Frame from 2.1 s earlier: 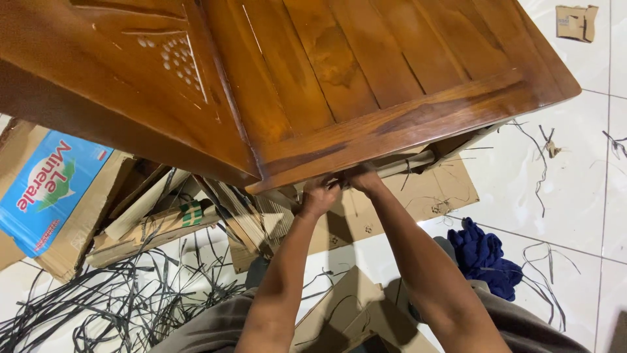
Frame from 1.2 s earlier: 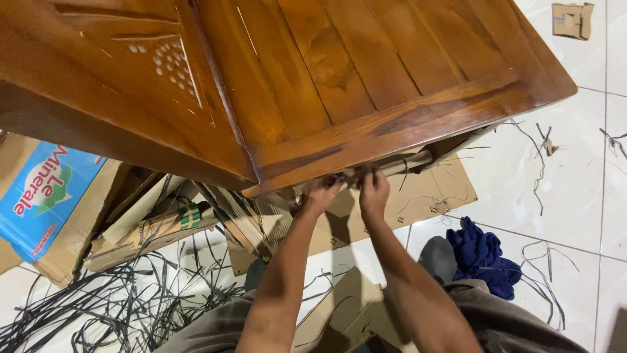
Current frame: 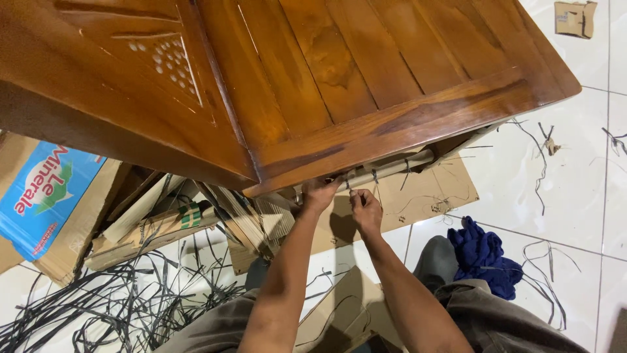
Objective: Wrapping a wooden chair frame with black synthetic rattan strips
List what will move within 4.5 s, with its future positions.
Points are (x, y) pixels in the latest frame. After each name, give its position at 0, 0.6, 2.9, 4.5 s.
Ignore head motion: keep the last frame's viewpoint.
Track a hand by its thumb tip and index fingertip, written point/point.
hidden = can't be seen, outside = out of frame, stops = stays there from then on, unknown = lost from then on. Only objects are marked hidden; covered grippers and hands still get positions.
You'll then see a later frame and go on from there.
left hand: (342, 178)/(339, 174) (344, 184)/(344, 176) (342, 186)/(339, 192) (330, 182)/(331, 172)
right hand: (354, 194)/(351, 197) (349, 198)/(348, 193) (352, 184)/(352, 186) (357, 184)/(358, 186)

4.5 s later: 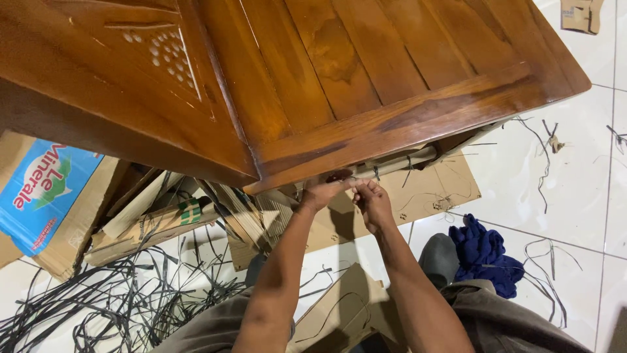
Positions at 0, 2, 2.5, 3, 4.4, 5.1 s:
left hand: (330, 181)/(332, 171) (333, 178)/(335, 169) (308, 176)/(333, 169) (346, 184)/(349, 183) (336, 181)/(341, 179) (337, 180)/(339, 180)

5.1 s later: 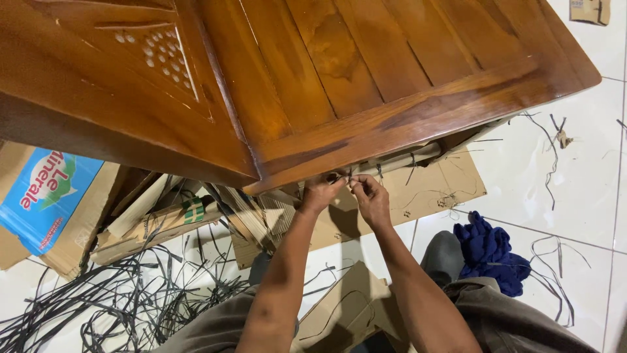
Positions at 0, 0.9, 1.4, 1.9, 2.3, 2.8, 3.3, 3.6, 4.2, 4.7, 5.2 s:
black rattan strip: hidden hidden hidden hidden hidden hidden hidden hidden (260, 243) (308, 234) (308, 216)
left hand: (339, 179)/(341, 179) (345, 182)/(344, 182) (342, 179)/(344, 181) (339, 179)/(342, 177) (347, 177)/(344, 173) (329, 190)/(336, 176) (295, 237)/(300, 231) (282, 248)/(289, 245) (292, 255)/(292, 255) (309, 222)/(307, 215) (293, 200)/(289, 195)
right hand: (355, 184)/(352, 181) (350, 186)/(350, 182) (350, 188)/(351, 185) (353, 195)/(349, 196) (350, 204)/(347, 206) (346, 246)/(349, 247) (344, 261)/(344, 256) (340, 264)/(339, 259) (343, 267)/(342, 262) (325, 239)/(318, 235) (327, 230)/(324, 232)

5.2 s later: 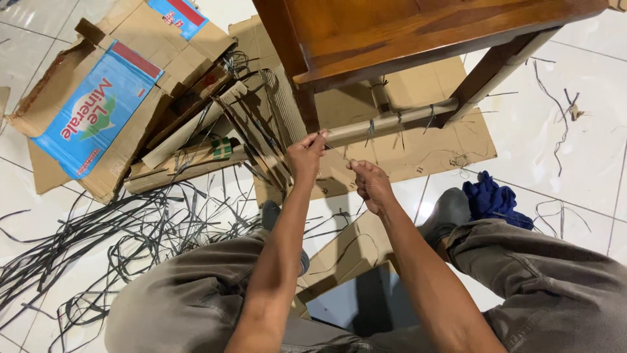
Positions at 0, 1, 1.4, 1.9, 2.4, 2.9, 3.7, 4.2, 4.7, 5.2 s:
black rattan strip: (337, 152) (354, 153) (348, 150) (346, 152) (350, 155) (352, 150) (344, 132) (341, 132) (353, 128) (350, 137)
left hand: (326, 136)/(322, 134) (340, 144)/(341, 134) (343, 142)/(338, 145) (340, 146)/(338, 153) (343, 147)/(340, 149) (347, 151)/(339, 141) (339, 134)/(339, 135) (343, 138)/(341, 129) (344, 137)/(342, 142) (349, 132)/(350, 125)
right hand: (353, 164)/(350, 167) (362, 162)/(358, 161) (352, 147)/(347, 149) (348, 146)/(347, 147) (350, 146)/(354, 145) (351, 147)/(356, 145) (347, 124)/(347, 134) (333, 120)/(336, 128) (362, 108)/(358, 118) (352, 142)/(350, 145)

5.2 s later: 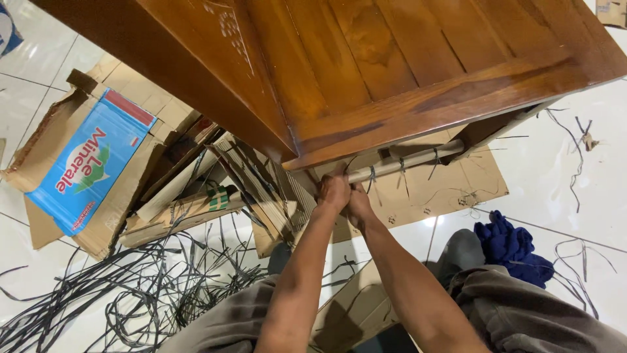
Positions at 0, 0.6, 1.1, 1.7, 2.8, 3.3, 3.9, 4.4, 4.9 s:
left hand: (346, 176)/(346, 166) (341, 178)/(342, 175) (339, 198)/(338, 196) (336, 196)/(338, 195) (338, 205)/(343, 198) (334, 189)/(336, 185) (336, 186)/(340, 181) (336, 187)/(336, 181) (335, 186)/(334, 179)
right hand: (350, 187)/(349, 188) (345, 191)/(343, 198) (345, 201)/(345, 209) (348, 195)/(347, 199) (342, 186)/(342, 189) (340, 186)/(339, 189) (343, 186)/(342, 188) (343, 185)/(345, 185) (341, 190)/(340, 188)

